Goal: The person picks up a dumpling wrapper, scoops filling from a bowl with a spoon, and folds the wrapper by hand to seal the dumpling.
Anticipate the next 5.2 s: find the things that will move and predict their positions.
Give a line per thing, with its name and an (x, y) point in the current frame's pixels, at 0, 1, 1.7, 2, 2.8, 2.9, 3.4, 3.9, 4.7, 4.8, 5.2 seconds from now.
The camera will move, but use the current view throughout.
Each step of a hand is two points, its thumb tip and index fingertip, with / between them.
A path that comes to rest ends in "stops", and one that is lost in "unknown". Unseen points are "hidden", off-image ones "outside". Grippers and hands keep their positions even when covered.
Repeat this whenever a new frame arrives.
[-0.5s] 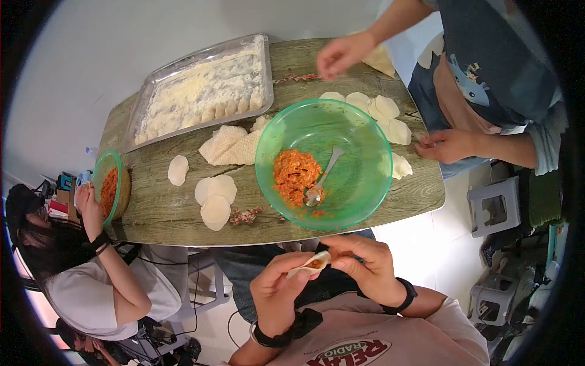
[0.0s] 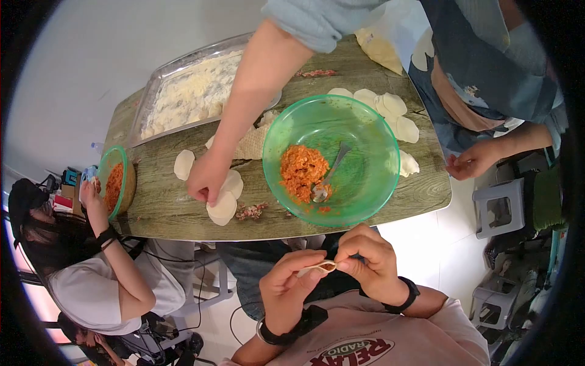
left hand: (318, 273)/(319, 256) (320, 271)/(317, 254) (315, 272)/(310, 256) (314, 274)/(308, 261) (308, 268)/(302, 263) (310, 267)/(303, 262) (315, 270)/(308, 267) (319, 273)/(314, 268) (328, 281)/(320, 253) (320, 279)/(312, 254) (321, 280)/(314, 259)
right hand: (336, 264)/(340, 258) (336, 263)/(337, 254) (338, 265)/(328, 249) (340, 263)/(330, 251) (331, 273)/(323, 258) (332, 271)/(323, 256) (329, 276)/(321, 254) (321, 280)/(315, 250) (322, 273)/(317, 242) (324, 270)/(320, 242) (333, 258)/(331, 256)

